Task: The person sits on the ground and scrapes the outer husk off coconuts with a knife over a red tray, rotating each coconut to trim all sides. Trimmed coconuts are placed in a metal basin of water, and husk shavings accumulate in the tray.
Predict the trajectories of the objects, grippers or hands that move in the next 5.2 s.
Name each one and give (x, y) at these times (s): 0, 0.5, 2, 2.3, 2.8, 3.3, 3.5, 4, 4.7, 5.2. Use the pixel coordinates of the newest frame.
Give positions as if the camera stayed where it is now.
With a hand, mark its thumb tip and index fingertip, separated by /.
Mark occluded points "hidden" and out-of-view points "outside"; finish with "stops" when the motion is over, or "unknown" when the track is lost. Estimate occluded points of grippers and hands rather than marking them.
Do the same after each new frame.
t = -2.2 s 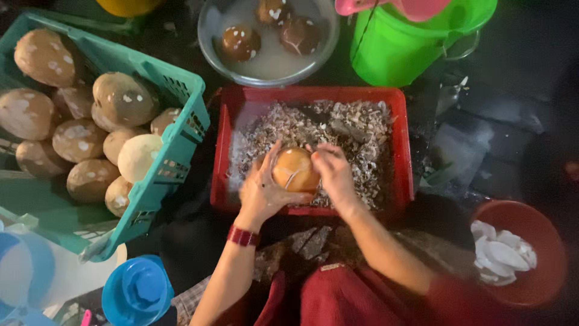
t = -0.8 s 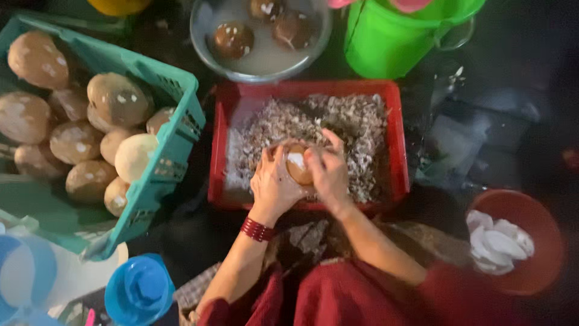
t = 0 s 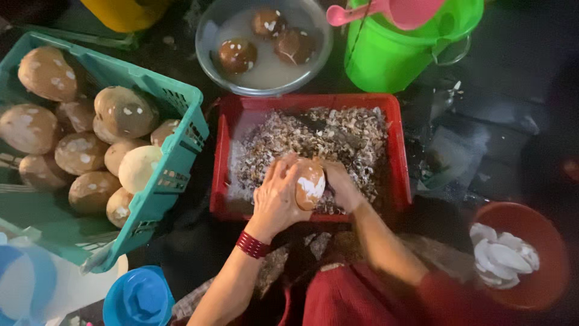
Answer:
round coconut: (304, 183) (299, 178) (299, 182) (297, 178) (299, 180) (298, 178) (298, 179) (287, 180) (294, 173) (302, 179)
black-handled peeler: (326, 179) hidden hidden hidden (321, 177) (323, 180) (324, 181) (325, 183) (286, 179) (324, 173)
left hand: (307, 207)/(302, 162) (315, 197)/(292, 155) (306, 210)/(297, 163) (306, 208)/(291, 162) (307, 194)/(298, 156) (311, 199)/(293, 157) (306, 201)/(292, 158) (296, 204)/(279, 158) (305, 185)/(289, 148) (315, 195)/(304, 152)
right hand: (314, 159)/(306, 165) (307, 163)/(306, 161) (308, 164)/(301, 166) (306, 158)/(298, 158) (310, 156)/(301, 160) (308, 165)/(307, 168) (305, 164)/(301, 169) (317, 156)/(307, 160) (304, 171)/(304, 160) (310, 159)/(301, 159)

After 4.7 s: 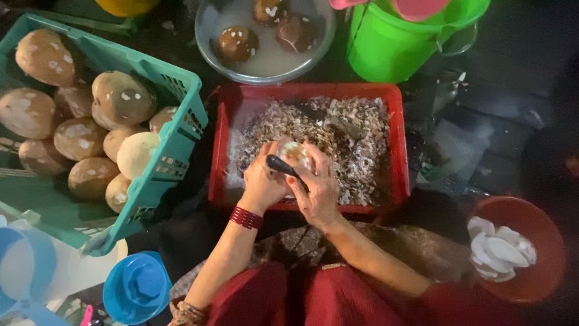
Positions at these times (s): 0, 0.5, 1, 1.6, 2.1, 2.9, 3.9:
round coconut: (293, 163) (301, 169) (296, 165) (301, 170) (296, 171) (301, 172) (290, 173)
black-handled peeler: (285, 168) (323, 164) (329, 166) (336, 168) (325, 164) hidden (288, 158)
left hand: (304, 175)/(288, 138) (313, 185)/(303, 141) (310, 187)/(289, 143) (317, 194)/(294, 148) (305, 201)/(291, 149) (311, 190)/(293, 153) (309, 193)/(278, 138)
right hand: (303, 161)/(303, 150) (310, 150)/(301, 149) (306, 152)/(304, 145) (326, 141)/(313, 144) (320, 146)/(307, 149) (304, 156)/(301, 156) (307, 165)/(303, 155)

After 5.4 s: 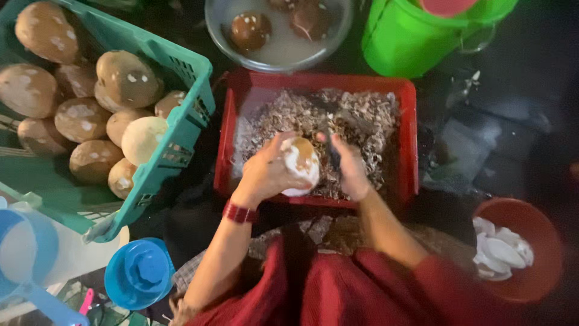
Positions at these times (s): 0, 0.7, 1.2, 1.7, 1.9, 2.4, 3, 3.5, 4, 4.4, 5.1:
round coconut: (298, 166) (306, 161) (310, 165) (306, 162) (312, 168) (311, 160) (312, 159) (303, 157) (309, 162) (308, 160) (311, 156)
black-handled peeler: (332, 154) (340, 147) (347, 142) (297, 152) (338, 148) (326, 149) (310, 151) (294, 152) hidden hidden (330, 149)
left hand: (308, 185)/(295, 135) (316, 186)/(304, 139) (322, 196)/(315, 145) (325, 175)/(317, 137) (316, 194)/(316, 146) (322, 182)/(308, 137) (316, 181)/(300, 140) (318, 173)/(293, 135) (321, 182)/(298, 137) (318, 184)/(296, 141) (320, 180)/(305, 136)
right hand: (328, 139)/(320, 139) (309, 146)/(312, 138) (334, 134)/(325, 131) (314, 154)/(313, 146) (327, 145)/(319, 144) (321, 147)/(313, 148) (313, 141)/(311, 154) (308, 156)/(309, 142) (330, 143)/(319, 142) (326, 146)/(320, 139) (328, 141)/(316, 140)

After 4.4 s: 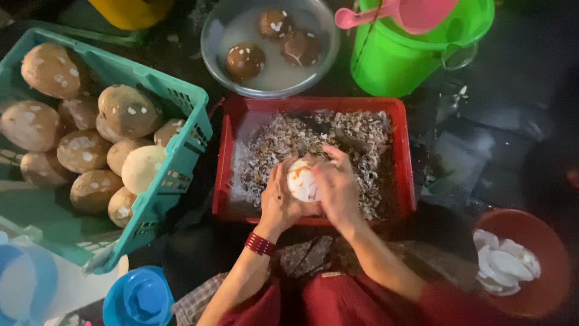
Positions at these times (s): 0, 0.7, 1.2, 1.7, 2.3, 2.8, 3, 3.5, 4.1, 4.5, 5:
black-handled peeler: hidden (326, 168) (292, 173) (306, 168) (323, 163) (289, 170) (328, 160) (330, 173) hidden hidden hidden
left hand: (317, 204)/(292, 161) (318, 199)/(301, 156) (324, 197)/(301, 152) (325, 206)/(298, 159) (318, 203)/(302, 155) (321, 186)/(303, 149) (319, 204)/(300, 158) (326, 198)/(308, 154) (320, 196)/(296, 154) (316, 192)/(290, 154) (319, 185)/(302, 152)
right hand: (322, 165)/(316, 159) (324, 160)/(312, 159) (306, 176)/(306, 163) (327, 158)/(320, 158) (319, 161)/(310, 158) (306, 177)/(307, 162) (317, 159)/(316, 160) (325, 157)/(315, 161) (316, 165)/(315, 161) (322, 160)/(317, 161) (315, 168)/(313, 162)

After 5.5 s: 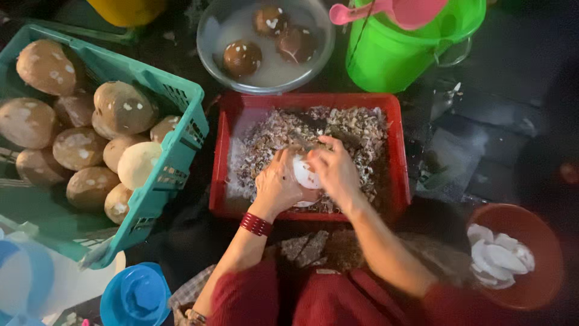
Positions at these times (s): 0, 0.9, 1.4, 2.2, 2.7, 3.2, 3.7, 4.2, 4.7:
black-handled peeler: hidden hidden hidden hidden hidden (292, 160) (325, 158) (309, 171) (321, 159)
left hand: (311, 191)/(297, 153) (313, 190)/(293, 147) (310, 194)/(296, 153) (318, 194)/(293, 152) (316, 196)/(292, 145) (300, 166)/(298, 145) (319, 193)/(293, 154) (315, 182)/(302, 146) (320, 198)/(300, 156)
right hand: (312, 159)/(311, 164) (315, 160)/(313, 164) (314, 149)/(309, 145) (319, 154)/(318, 155) (309, 155)/(311, 150) (310, 162)/(307, 148) (319, 158)/(310, 156) (316, 168)/(314, 156) (320, 157)/(318, 159)

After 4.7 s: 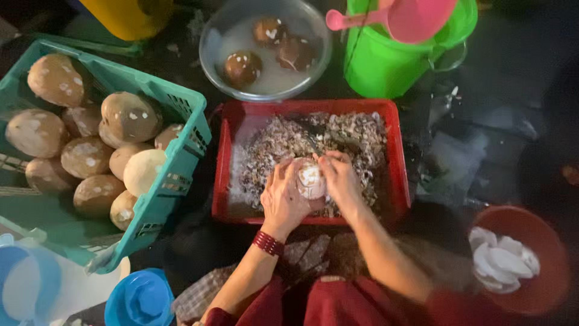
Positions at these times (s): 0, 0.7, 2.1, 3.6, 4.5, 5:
round coconut: (308, 178) (306, 173) (301, 174) (284, 173) (252, 157) (264, 163)
black-handled peeler: (321, 164) (307, 171) (286, 182) (337, 171) stops
knife with brown handle: (333, 137) (333, 137) (333, 137) (333, 136) (363, 164) (377, 213)
left hand: (321, 203)/(301, 161) (318, 186)/(300, 146) (311, 188)/(290, 154) (300, 190)/(270, 153) (218, 170)/(248, 146) (228, 169)/(256, 146)
right hand: (320, 162)/(318, 165) (316, 174)/(316, 159) (305, 182)/(306, 176) (336, 146)/(335, 136) (357, 175)/(376, 149) (369, 196)/(371, 184)

